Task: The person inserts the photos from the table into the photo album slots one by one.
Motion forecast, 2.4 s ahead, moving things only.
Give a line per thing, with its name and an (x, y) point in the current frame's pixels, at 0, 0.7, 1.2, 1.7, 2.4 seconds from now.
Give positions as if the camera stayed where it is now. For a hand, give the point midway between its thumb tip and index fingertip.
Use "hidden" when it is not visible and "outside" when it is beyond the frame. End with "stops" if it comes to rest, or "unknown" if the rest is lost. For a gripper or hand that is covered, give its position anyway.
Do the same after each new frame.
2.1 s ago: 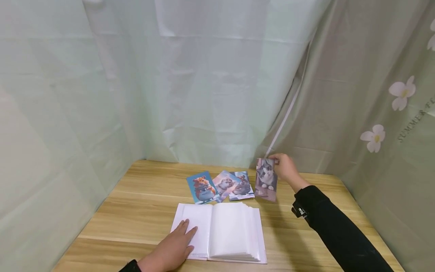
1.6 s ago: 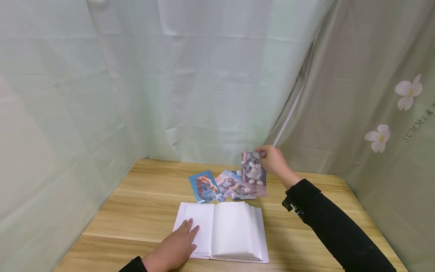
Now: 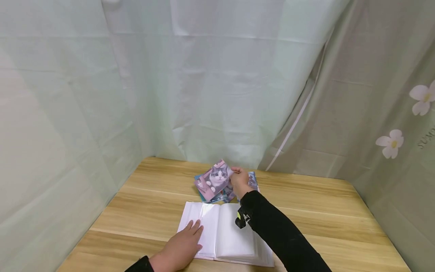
gray and white cat photo: (215, 181) (214, 186) stops
right hand: (223, 174) (222, 179) (222, 180) (217, 178) (215, 175)

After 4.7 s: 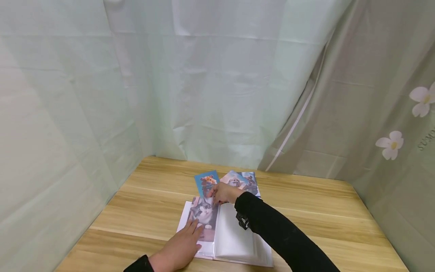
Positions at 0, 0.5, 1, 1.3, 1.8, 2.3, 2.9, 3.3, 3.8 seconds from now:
right hand: (204, 202) (204, 202) (203, 203) (202, 203) (202, 204) (201, 205) (202, 205) (206, 198) (225, 181)

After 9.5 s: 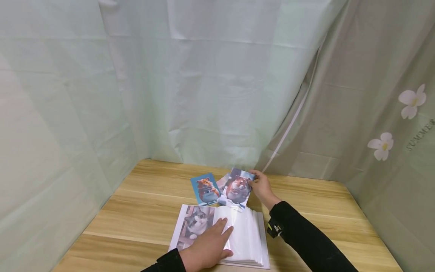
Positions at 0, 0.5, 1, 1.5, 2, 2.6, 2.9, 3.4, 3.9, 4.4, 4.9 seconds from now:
dark photo of a furry animal in snow: (237, 189) (235, 189) (233, 190) (232, 195) (233, 201) (233, 209) (233, 212) (233, 215) (233, 215) (233, 216) (233, 221)
right hand: (241, 177) (235, 174) (232, 174) (230, 180) (229, 187) (230, 195) (230, 198) (230, 197) (226, 195) (226, 196) (226, 200)

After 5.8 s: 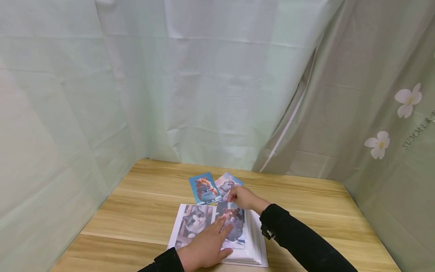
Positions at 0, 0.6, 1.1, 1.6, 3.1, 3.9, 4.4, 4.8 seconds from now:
right hand: (224, 202) (223, 205) (223, 205) (223, 205) (231, 190) (235, 189) (234, 179) (231, 177)

